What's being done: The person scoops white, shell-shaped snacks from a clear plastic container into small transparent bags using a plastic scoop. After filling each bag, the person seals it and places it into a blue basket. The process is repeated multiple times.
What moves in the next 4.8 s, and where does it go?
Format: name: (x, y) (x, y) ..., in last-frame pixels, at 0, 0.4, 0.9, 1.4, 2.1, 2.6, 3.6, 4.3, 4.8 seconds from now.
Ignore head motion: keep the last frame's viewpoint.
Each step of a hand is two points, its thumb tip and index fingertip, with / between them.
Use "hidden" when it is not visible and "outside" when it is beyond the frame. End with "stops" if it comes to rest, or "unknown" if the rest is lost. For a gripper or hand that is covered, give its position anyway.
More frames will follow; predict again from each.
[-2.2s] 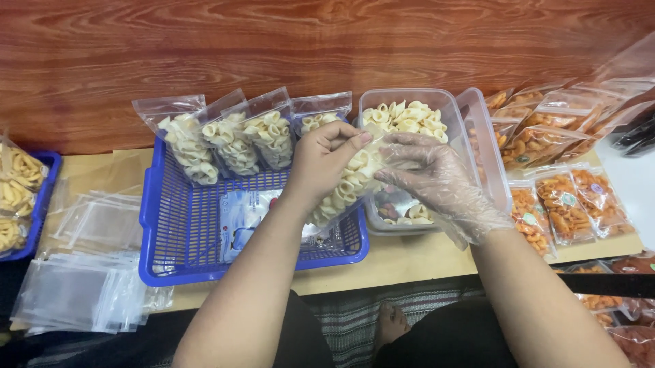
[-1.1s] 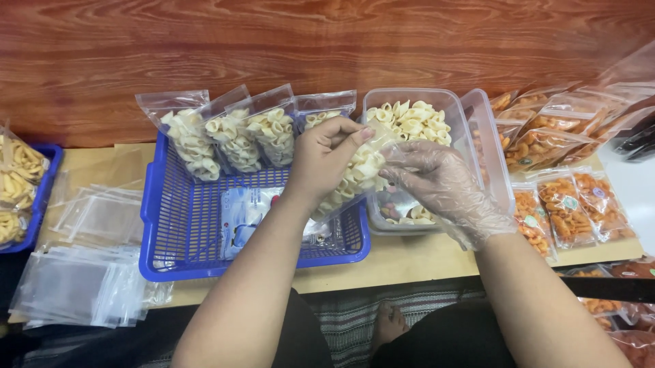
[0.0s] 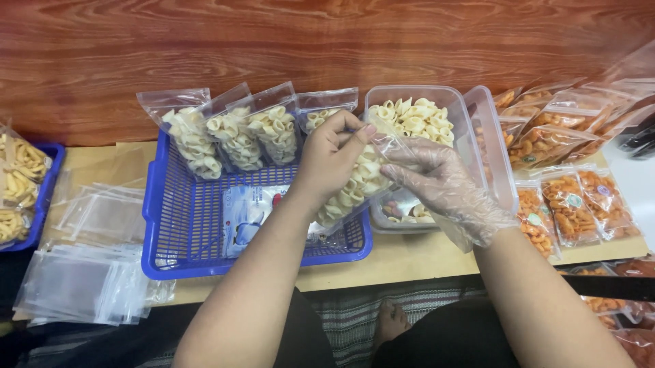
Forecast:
clear zip bag of white shell snacks: (355, 182) (362, 179) (364, 174) (364, 172) (357, 201) (356, 180) (351, 175) (351, 190) (353, 194)
left hand: (367, 131)/(366, 135) (369, 128)/(368, 132) (365, 127)/(366, 133) (363, 122)/(362, 130) (388, 148)/(386, 143) (393, 198)/(359, 103) (377, 199)/(355, 115) (388, 156)/(380, 143) (384, 150)/(378, 148)
right hand: (374, 178)/(372, 158) (380, 171)/(380, 153) (383, 162)/(381, 154) (391, 154)/(396, 146) (390, 156)/(390, 147) (395, 158)/(394, 150) (419, 158)/(419, 162) (385, 177)/(389, 175) (385, 178)/(380, 165)

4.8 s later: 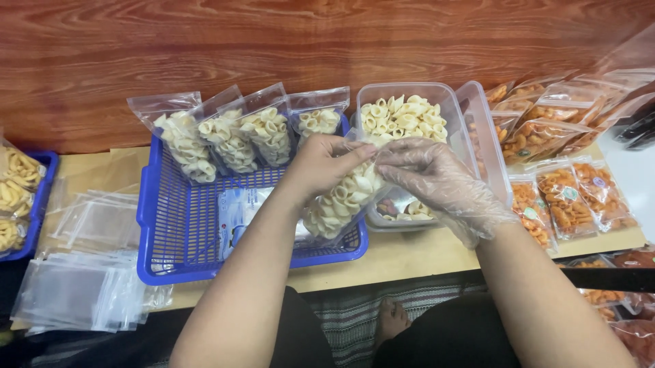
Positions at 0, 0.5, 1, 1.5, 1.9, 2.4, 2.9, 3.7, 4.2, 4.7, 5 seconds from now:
clear zip bag of white shell snacks: (345, 193) (349, 193) (346, 197) (347, 201) (345, 196) (349, 189) (359, 181) (352, 188) (343, 195) stops
left hand: (374, 148)/(369, 147) (378, 149)/(373, 140) (369, 153)/(366, 145) (364, 149)/(358, 149) (360, 142)/(355, 144) (356, 128)/(347, 133) (353, 115)/(351, 125) (367, 131)/(361, 133) (360, 153)/(355, 148) stops
right hand: (376, 176)/(371, 164) (371, 166)/(371, 160) (367, 165)/(376, 150) (373, 164)/(378, 147) (380, 156)/(379, 147) (366, 158)/(377, 133) (382, 146)/(387, 128) (371, 146)/(370, 145) (384, 158)/(376, 152) (381, 158)/(373, 153) (381, 157)/(371, 156)

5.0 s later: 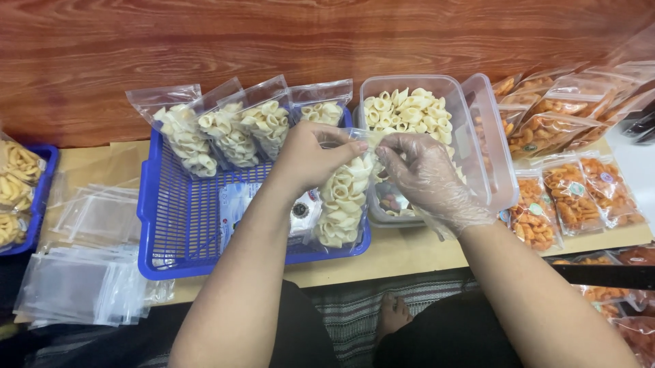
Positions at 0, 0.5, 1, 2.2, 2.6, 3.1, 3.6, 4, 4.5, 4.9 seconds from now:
clear zip bag of white shell snacks: (346, 193) (346, 194) (347, 200) (344, 201) (337, 203) (340, 185) (334, 184) (331, 187) stops
left hand: (361, 145)/(357, 142) (368, 145)/(362, 145) (375, 146)/(369, 146) (365, 142)/(373, 140) (365, 146)/(376, 145) (377, 183)/(359, 128) (366, 192)/(356, 139) (359, 192)/(352, 141) (358, 185)/(350, 139) (365, 187)/(352, 140)
right hand: (384, 152)/(374, 150) (382, 154)/(374, 152) (370, 164)/(366, 157) (366, 167)/(358, 158) (359, 168)/(353, 159) (376, 149)/(368, 144) (373, 163)/(372, 152) (373, 168)/(370, 149) (382, 157)/(375, 149) (375, 155)/(368, 151)

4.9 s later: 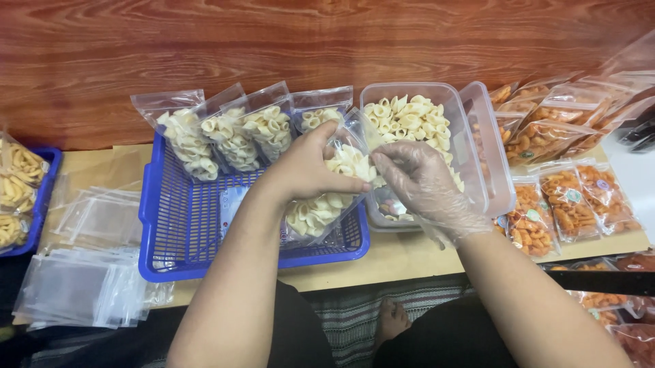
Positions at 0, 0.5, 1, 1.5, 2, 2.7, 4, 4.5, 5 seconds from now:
clear zip bag of white shell snacks: (330, 190) (339, 195) (347, 188) (346, 190) (348, 190) (343, 192) (336, 189) (335, 184) (333, 177)
left hand: (365, 190)/(353, 145) (379, 195)/(362, 152) (353, 141)/(360, 138) (351, 139)/(361, 137) (362, 147)/(370, 147) (357, 144)/(365, 148) (354, 138)/(360, 140) (349, 133)/(355, 132) (345, 129)/(352, 130)
right hand: (375, 160)/(368, 156) (375, 153)/(369, 150) (379, 152)/(374, 147) (381, 153)/(377, 151) (364, 156)/(365, 149) (362, 154)/(359, 150) (365, 162)/(361, 160) (365, 168)/(358, 165) (363, 170)/(356, 169)

